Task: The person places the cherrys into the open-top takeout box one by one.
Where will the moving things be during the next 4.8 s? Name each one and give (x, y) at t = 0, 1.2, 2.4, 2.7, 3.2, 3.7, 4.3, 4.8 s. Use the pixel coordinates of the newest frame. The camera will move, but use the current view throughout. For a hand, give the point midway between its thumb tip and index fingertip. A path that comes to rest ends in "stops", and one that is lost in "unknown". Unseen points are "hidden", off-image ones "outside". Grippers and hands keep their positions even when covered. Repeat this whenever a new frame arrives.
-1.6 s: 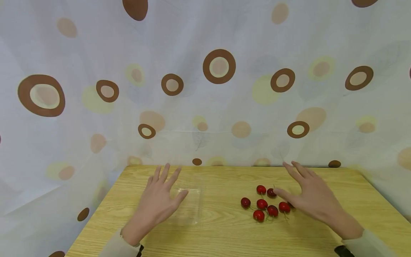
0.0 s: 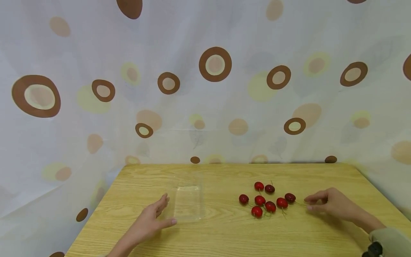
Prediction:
dark red cherry: (290, 198) (289, 198) (244, 179) (227, 180) (207, 180) (193, 181) (188, 183) (186, 184)
right hand: (307, 201) (305, 199) (262, 177) (246, 177) (226, 177) (212, 178) (205, 179) (202, 180)

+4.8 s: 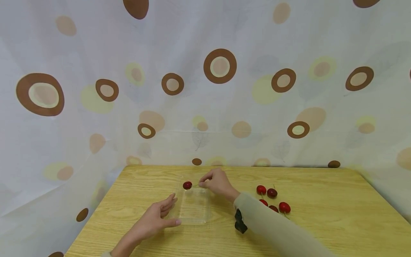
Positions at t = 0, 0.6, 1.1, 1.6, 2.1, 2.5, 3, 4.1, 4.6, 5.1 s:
bright red cherry: (284, 208) (284, 208) (284, 208) (284, 208) (284, 208) (284, 206) (282, 205) (282, 206) (282, 203) (266, 190)
right hand: (204, 182) (205, 180) (231, 173) (276, 189) (290, 217) (291, 215) (298, 207) (299, 204) (298, 200) (284, 188)

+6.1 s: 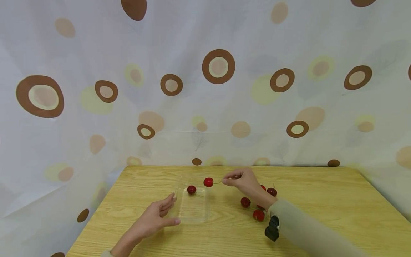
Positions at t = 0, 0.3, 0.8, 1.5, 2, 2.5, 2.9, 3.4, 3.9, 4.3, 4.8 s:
bright red cherry: (208, 182) (199, 182) (189, 186) (185, 191) (186, 194) (186, 199) stops
right hand: (227, 178) (217, 177) (207, 180) (202, 184) (202, 186) (218, 178) (251, 177) (275, 192) (281, 187) (279, 182) (276, 184)

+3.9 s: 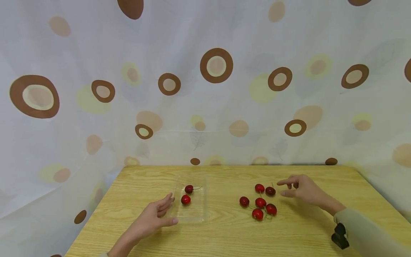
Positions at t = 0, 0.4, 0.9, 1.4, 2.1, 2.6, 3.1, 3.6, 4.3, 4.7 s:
dark red cherry: (270, 191) (270, 191) (270, 191) (270, 191) (270, 190) (273, 191) (265, 189) (242, 186) (205, 184) (195, 186)
right hand: (280, 186) (277, 181) (274, 183) (281, 188) (284, 189) (286, 186) (278, 184) (257, 181) (221, 178) (209, 180)

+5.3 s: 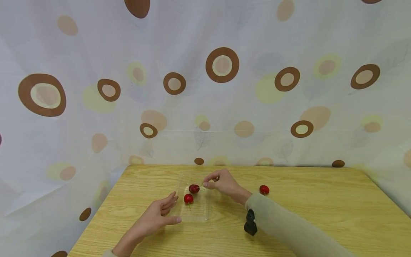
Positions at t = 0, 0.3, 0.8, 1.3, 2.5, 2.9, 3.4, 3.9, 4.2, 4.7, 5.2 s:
dark red cherry: (194, 188) (194, 191) (202, 200) stops
red cherry: (276, 211) (276, 211) (276, 211) (276, 211) (274, 210) (277, 207) (285, 206) (280, 200) (278, 196) (263, 184) (238, 180)
right hand: (208, 182) (207, 184) (219, 174) (261, 174) (269, 219) (282, 212) (299, 205) (295, 202) (292, 199) (278, 187) (255, 181)

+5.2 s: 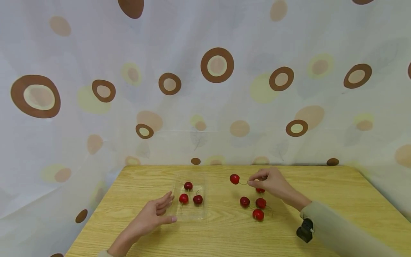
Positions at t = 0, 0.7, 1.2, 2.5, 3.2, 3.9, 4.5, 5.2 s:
red cherry: (234, 179) (206, 180) (192, 184) (193, 193) stops
right hand: (251, 180) (223, 180) (209, 182) (227, 173) (271, 196) (274, 209) (272, 204) (272, 199)

